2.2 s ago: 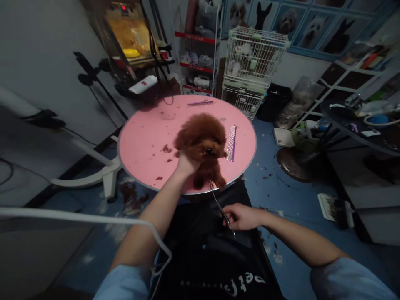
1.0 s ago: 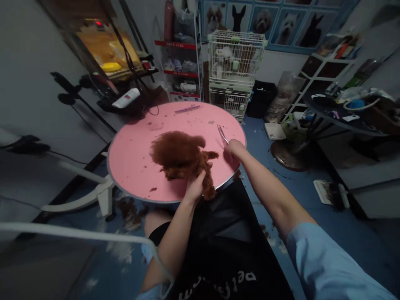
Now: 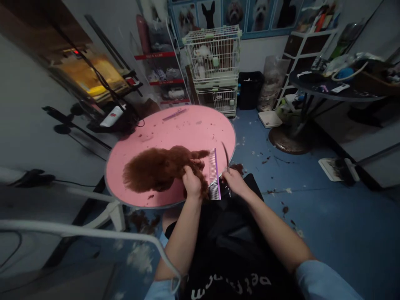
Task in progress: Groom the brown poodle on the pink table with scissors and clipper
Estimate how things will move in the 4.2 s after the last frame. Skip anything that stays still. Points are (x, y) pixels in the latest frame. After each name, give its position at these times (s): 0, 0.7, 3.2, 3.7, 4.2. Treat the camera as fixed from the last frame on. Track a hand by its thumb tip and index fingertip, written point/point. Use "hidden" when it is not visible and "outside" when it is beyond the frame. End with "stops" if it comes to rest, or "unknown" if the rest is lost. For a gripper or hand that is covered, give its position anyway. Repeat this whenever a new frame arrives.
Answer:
brown poodle: (161, 169) (161, 171) (188, 164) (180, 165) (176, 167)
curved steel grooming scissors: (226, 165) (209, 214) (257, 228) (261, 217) (262, 224)
purple-spined metal comb: (214, 174) (215, 173) (238, 184) (227, 188) (226, 195)
left hand: (184, 161)/(194, 161) (180, 162)/(192, 162) (199, 164)/(202, 164) (206, 171)/(205, 172) (204, 170)/(206, 173)
right hand: (225, 173)/(225, 182) (206, 238)/(201, 221) (255, 204)/(251, 204) (262, 190)/(255, 191) (257, 195)/(252, 192)

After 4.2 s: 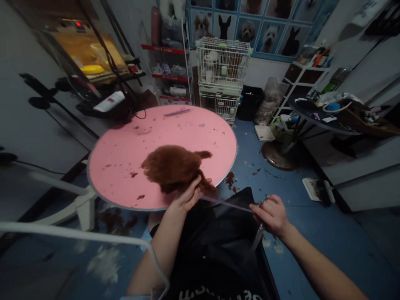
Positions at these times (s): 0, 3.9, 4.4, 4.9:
brown poodle: (175, 168) (163, 170) (170, 167) (177, 164)
curved steel grooming scissors: (258, 238) (225, 207) (225, 168) (239, 211)
purple-spined metal comb: (226, 204) (216, 160) (216, 160) (228, 181)
right hand: (254, 207)/(249, 204) (226, 220)/(221, 209) (222, 177)/(227, 179) (232, 211)/(231, 215)

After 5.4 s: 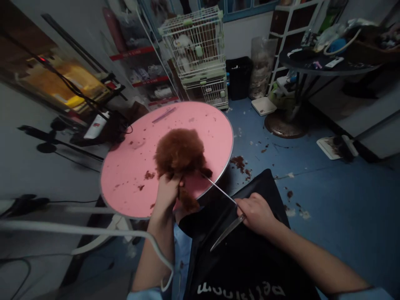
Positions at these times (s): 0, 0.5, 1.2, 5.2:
curved steel grooming scissors: (230, 230) (229, 209) (229, 185) (198, 133)
purple-spined metal comb: (221, 191) (227, 183) (205, 134) (199, 126)
right hand: (241, 210)/(237, 212) (246, 205)/(243, 208) (233, 196)/(238, 199) (207, 142)/(209, 134)

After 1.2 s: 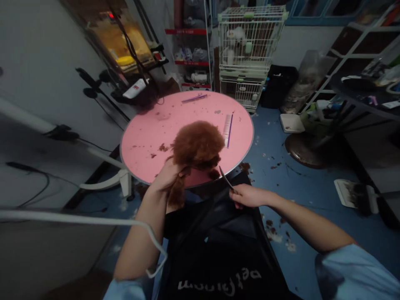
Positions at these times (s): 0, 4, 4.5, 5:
brown poodle: (196, 150) hidden (168, 128) (166, 124)
curved steel grooming scissors: (230, 186) (219, 127) (239, 158) (240, 160)
purple-spined metal comb: (228, 130) (225, 120) (223, 127) (210, 142)
right hand: (230, 198)/(234, 203) (224, 138)/(228, 132) (233, 158)/(236, 163) (222, 165)/(223, 174)

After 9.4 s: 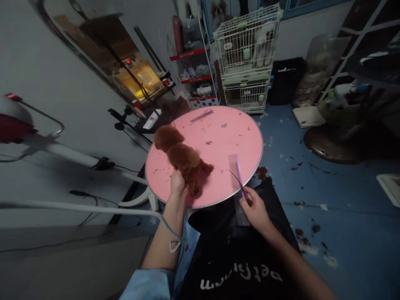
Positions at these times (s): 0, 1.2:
curved steel grooming scissors: (242, 189) (236, 204)
purple-spined metal comb: (238, 183) (219, 205)
right hand: (238, 199)/(238, 190) (225, 213)/(219, 208)

